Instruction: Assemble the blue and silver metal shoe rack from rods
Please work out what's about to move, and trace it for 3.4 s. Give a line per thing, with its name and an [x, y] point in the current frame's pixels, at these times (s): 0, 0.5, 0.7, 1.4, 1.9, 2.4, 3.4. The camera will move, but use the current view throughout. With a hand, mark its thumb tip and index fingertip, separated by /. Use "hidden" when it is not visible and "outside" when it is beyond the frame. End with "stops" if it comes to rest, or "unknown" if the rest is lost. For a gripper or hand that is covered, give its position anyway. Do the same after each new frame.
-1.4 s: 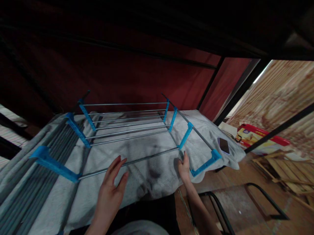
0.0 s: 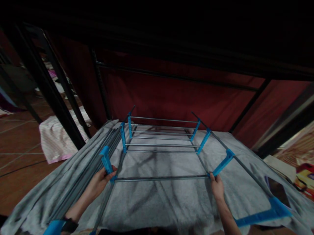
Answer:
right hand: [211, 174]/[210, 175] [213, 172]/[212, 173] [211, 169]/[210, 170] [208, 165]/[208, 168] [208, 166]/[208, 168] [207, 172]/[211, 168] [194, 189]/[194, 180]

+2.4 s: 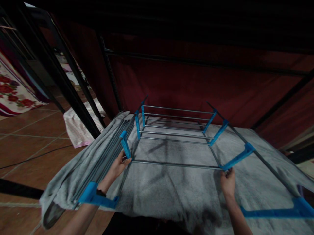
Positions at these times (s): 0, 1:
left hand: [132, 158]/[130, 154] [130, 164]/[130, 161]
right hand: [222, 171]/[227, 167] [205, 188]/[206, 178]

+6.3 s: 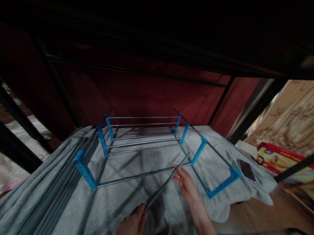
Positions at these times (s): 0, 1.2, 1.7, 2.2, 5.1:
blue and silver shoe rack frame: [146, 149] [146, 149] [143, 145] hidden [138, 146]
silver metal rod: [164, 185] [129, 133] [138, 131] [140, 133] [147, 130]
left hand: [144, 214]/[147, 207] [158, 126]/[160, 123] [164, 129]/[166, 128] [164, 130]/[166, 130] [133, 158]/[136, 163]
right hand: [178, 168]/[176, 168] [197, 120]/[196, 118] [186, 123]/[187, 125] unknown

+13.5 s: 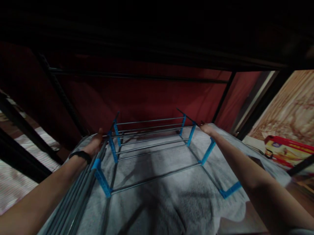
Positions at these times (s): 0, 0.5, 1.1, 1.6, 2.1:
left hand: [104, 129]/[110, 136] [91, 162]/[97, 161] [94, 175]/[95, 170] [96, 167]/[99, 165] [94, 167]/[98, 164]

